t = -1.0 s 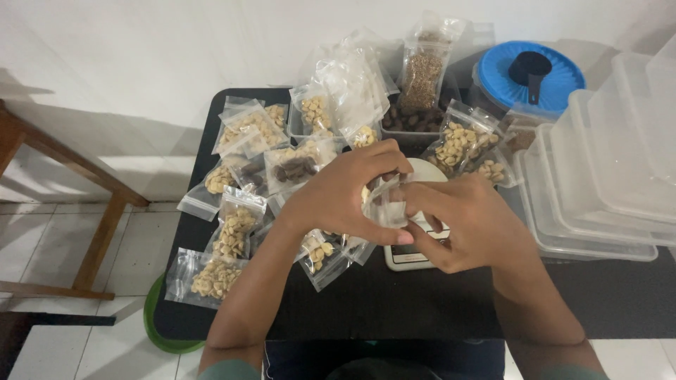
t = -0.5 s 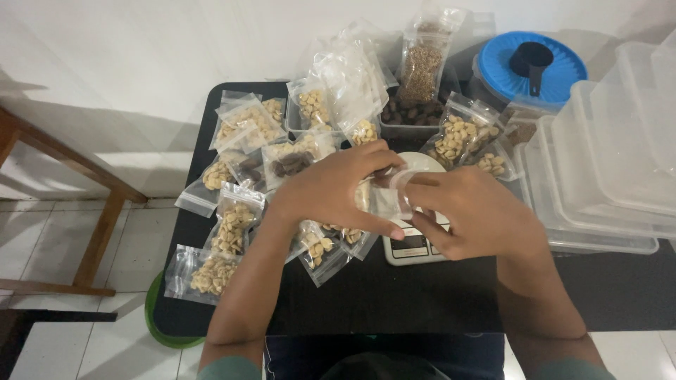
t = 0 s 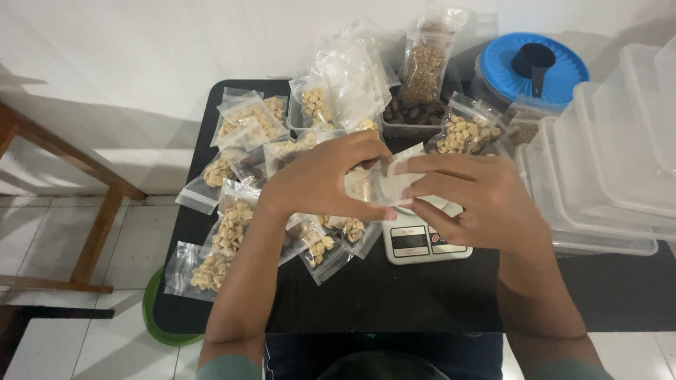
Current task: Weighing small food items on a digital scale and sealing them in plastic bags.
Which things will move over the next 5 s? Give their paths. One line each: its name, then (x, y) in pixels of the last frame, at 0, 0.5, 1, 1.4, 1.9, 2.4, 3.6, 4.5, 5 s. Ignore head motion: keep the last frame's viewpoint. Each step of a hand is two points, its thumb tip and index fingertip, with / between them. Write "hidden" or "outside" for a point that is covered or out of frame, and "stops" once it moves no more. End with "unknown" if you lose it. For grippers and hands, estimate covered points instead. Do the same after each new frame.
small clear plastic zip bag: (393, 184) (370, 188) (373, 203) (373, 214) (376, 211) (389, 186) (370, 112) (366, 115) (386, 146)
handful of dark brown dates: hidden hidden hidden hidden hidden hidden hidden (398, 96) (458, 98)
left hand: (394, 215)/(391, 178) (398, 166)/(405, 151) (408, 216)/(409, 189) (411, 212)/(413, 194) (407, 200)/(414, 198) (415, 223)/(420, 122) (381, 119)/(368, 94) (382, 125)/(372, 96) (404, 176)/(389, 126)
right hand: (407, 198)/(412, 194) (396, 206)/(401, 205) (395, 219)/(402, 212) (399, 233)/(398, 232) (402, 229)/(402, 227) (407, 204)/(419, 202) (374, 106)/(384, 98) (390, 91)/(391, 94) (474, 59)/(461, 76)

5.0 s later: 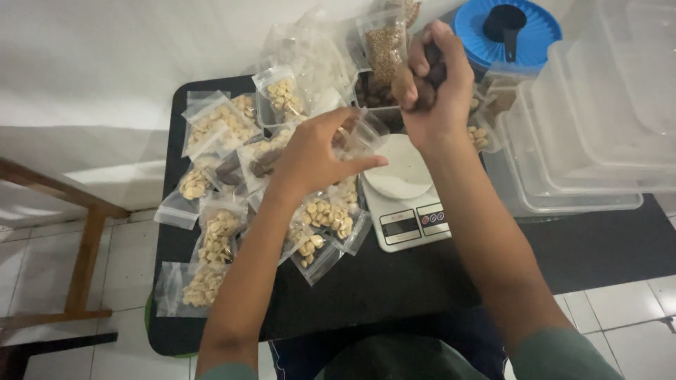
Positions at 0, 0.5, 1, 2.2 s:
small clear plastic zip bag: (362, 135) (382, 157) (376, 155) (373, 159)
handful of dark brown dates: (428, 76) (419, 102) (412, 107) (421, 96)
left hand: (384, 164)/(363, 113) (400, 187)/(384, 133) (398, 181)/(381, 133) (401, 184)/(389, 131)
right hand: (440, 33)/(428, 53) (421, 56)/(416, 73) (408, 60)/(407, 77) (413, 69)/(414, 81)

